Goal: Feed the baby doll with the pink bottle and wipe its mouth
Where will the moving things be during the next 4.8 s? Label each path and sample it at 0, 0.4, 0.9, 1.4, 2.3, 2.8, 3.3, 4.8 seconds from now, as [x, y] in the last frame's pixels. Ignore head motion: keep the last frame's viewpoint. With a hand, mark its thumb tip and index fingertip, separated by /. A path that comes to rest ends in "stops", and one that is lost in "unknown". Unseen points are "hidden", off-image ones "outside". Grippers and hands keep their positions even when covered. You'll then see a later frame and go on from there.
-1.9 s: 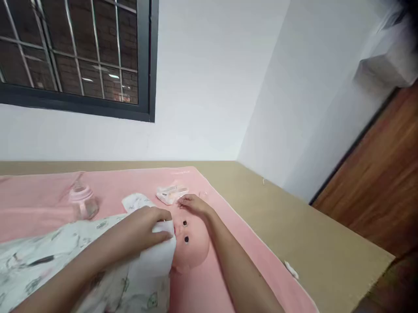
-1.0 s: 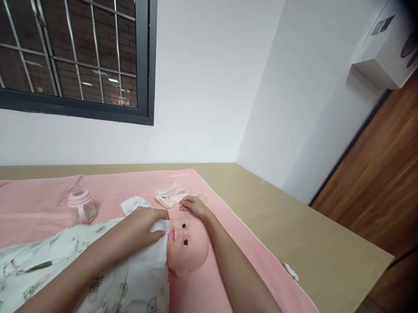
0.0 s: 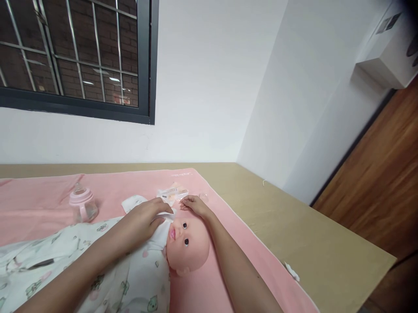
white tissue: [160, 230] [161, 241] [161, 238] [163, 250] [157, 244] [157, 235] [159, 231] [158, 217]
left hand: [159, 216]/[171, 216] [165, 222]/[175, 225] [164, 227]/[177, 232] [161, 243]/[175, 250] [160, 232]/[160, 240] [161, 224]/[166, 230] [167, 221]/[172, 227] [156, 216]/[172, 214]

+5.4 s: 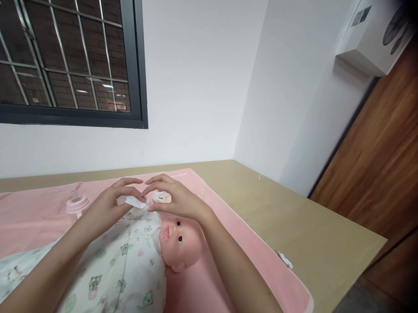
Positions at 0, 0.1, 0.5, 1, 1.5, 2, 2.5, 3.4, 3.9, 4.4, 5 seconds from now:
white tissue: [134, 202] [133, 201] [136, 199] [159, 197] [170, 198] [159, 193] [155, 190] [152, 193] stops
pink baby bottle: [78, 206] [78, 206] [78, 206] [78, 206] [78, 206] [78, 206] [78, 206] [77, 198] [76, 193] [124, 197] [121, 198]
clear bottle cap: [201, 196] [201, 196] [201, 196] hidden hidden hidden hidden [199, 192] [199, 179] [155, 171] [143, 180]
left hand: [134, 202]/[143, 203] [133, 202]/[143, 203] [135, 198]/[144, 197] [120, 183]/[123, 181] [93, 176]/[95, 179] [78, 180]/[80, 182] [78, 181]/[77, 185] unknown
right hand: [148, 208]/[143, 196] [146, 207]/[145, 201] [149, 206]/[149, 201] [178, 186]/[180, 189] [185, 188]/[187, 185] [182, 187]/[176, 185] [179, 191]/[177, 184] [199, 195]/[203, 185] [193, 181]/[201, 173] [153, 180]/[161, 159] [134, 205]/[144, 164]

